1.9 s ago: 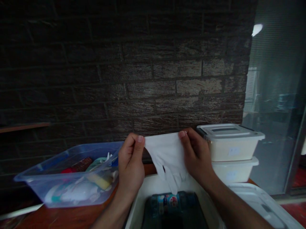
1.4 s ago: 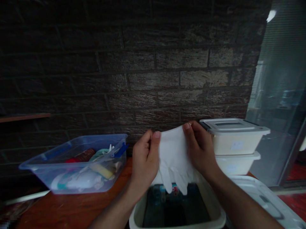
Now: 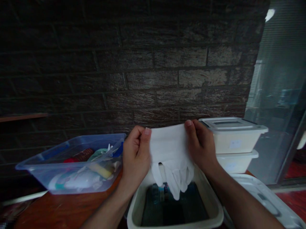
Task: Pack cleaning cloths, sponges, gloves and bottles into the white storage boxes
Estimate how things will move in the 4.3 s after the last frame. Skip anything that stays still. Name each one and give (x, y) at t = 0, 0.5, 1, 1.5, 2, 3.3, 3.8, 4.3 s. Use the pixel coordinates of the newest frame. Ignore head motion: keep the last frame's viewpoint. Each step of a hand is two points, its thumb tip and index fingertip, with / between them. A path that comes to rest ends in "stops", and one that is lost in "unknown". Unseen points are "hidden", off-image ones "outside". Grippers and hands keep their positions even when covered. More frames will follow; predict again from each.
white fabric glove: (170, 156) (170, 152) (172, 157) (171, 157) (170, 161) (171, 153) (173, 149) (176, 154)
left hand: (150, 130)/(149, 141) (149, 130)/(150, 144) (154, 132)/(156, 146) (152, 133)/(158, 145) (161, 134)/(166, 144) (166, 137)/(169, 137) (163, 136)/(165, 152) (167, 138)/(169, 151)
right hand: (186, 124)/(191, 139) (187, 123)/(192, 137) (181, 126)/(189, 141) (184, 124)/(188, 139) (176, 129)/(179, 141) (173, 130)/(172, 142) (178, 127)/(175, 140) (178, 127)/(177, 143)

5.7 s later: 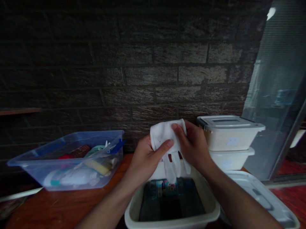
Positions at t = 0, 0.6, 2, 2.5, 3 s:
white fabric glove: (169, 144) (172, 143) (147, 139) (140, 137) (144, 152)
left hand: (173, 143)/(171, 138) (165, 135)/(171, 142) (136, 119)/(138, 122) (124, 115)/(127, 118) (143, 123)/(142, 131)
right hand: (174, 126)/(175, 135) (176, 126)/(177, 136) (181, 133)/(178, 142) (185, 131)/(187, 140) (167, 150)/(168, 151)

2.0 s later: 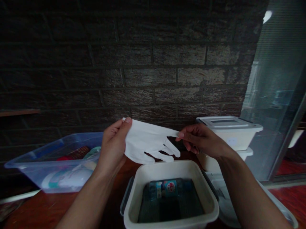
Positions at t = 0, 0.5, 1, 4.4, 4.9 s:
white fabric glove: (146, 140) (139, 138) (143, 153) (143, 145) (137, 142)
left hand: (135, 120)/(137, 124) (123, 116)/(126, 119) (143, 124)/(141, 132) (129, 119)/(130, 123) unknown
right hand: (180, 134)/(178, 142) (184, 132)/(186, 141) (166, 150)/(167, 152) (175, 150)/(172, 151) (169, 170)/(170, 156)

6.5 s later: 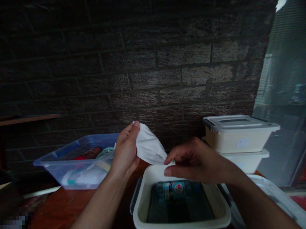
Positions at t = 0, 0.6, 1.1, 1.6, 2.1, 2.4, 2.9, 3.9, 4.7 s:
white fabric glove: (149, 146) (150, 147) (140, 143) (164, 153) (175, 173) (172, 171) (172, 153) (176, 195) (178, 198)
left hand: (143, 123)/(143, 130) (147, 123)/(147, 126) (125, 118)/(126, 125) (163, 133)/(159, 125) (168, 148)/(169, 136) (169, 144)/(169, 151) (158, 138)/(157, 141) (168, 183)/(166, 184) unknown
right hand: (168, 176)/(168, 172) (160, 174)/(165, 176) (174, 169)/(186, 178) (169, 175)/(170, 151) (173, 149)/(172, 159) (172, 162)/(170, 161) (181, 163)/(184, 161) (187, 178)/(189, 179) (189, 183)/(188, 183)

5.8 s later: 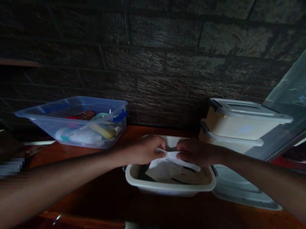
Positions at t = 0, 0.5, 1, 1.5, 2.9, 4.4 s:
white fabric glove: (167, 167) (170, 173) (171, 170) (166, 168) stops
left hand: (166, 156)/(165, 152) (161, 165)/(165, 161) (159, 163)/(163, 157) (179, 135)/(175, 139) (166, 129)/(165, 129) (99, 110)/(100, 109)
right hand: (178, 156)/(182, 157) (178, 165)/(176, 164) (186, 158)/(181, 154) (186, 117)/(180, 117) (187, 122)/(182, 122) (79, 111)/(83, 108)

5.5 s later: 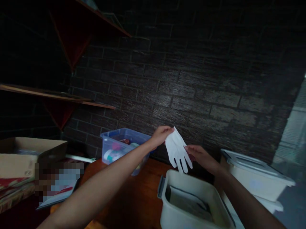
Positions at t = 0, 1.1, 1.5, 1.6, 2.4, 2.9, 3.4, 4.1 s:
white fabric glove: (177, 149) (201, 169) (199, 160) (199, 159) (198, 164) (200, 169) (200, 162) (201, 162)
left hand: (176, 129)/(174, 136) (200, 154)/(199, 158) (192, 145)/(191, 152) (193, 145)/(191, 152) (197, 146)/(196, 154) (199, 149)/(198, 154) (195, 145)/(192, 148) (203, 151)/(203, 155)
right hand: (184, 147)/(184, 156) (208, 153)/(206, 160) (211, 148)/(211, 157) (210, 148)/(209, 156) (209, 148)/(210, 160) (213, 146)/(211, 157) (214, 146)/(207, 156) (211, 147)/(205, 154)

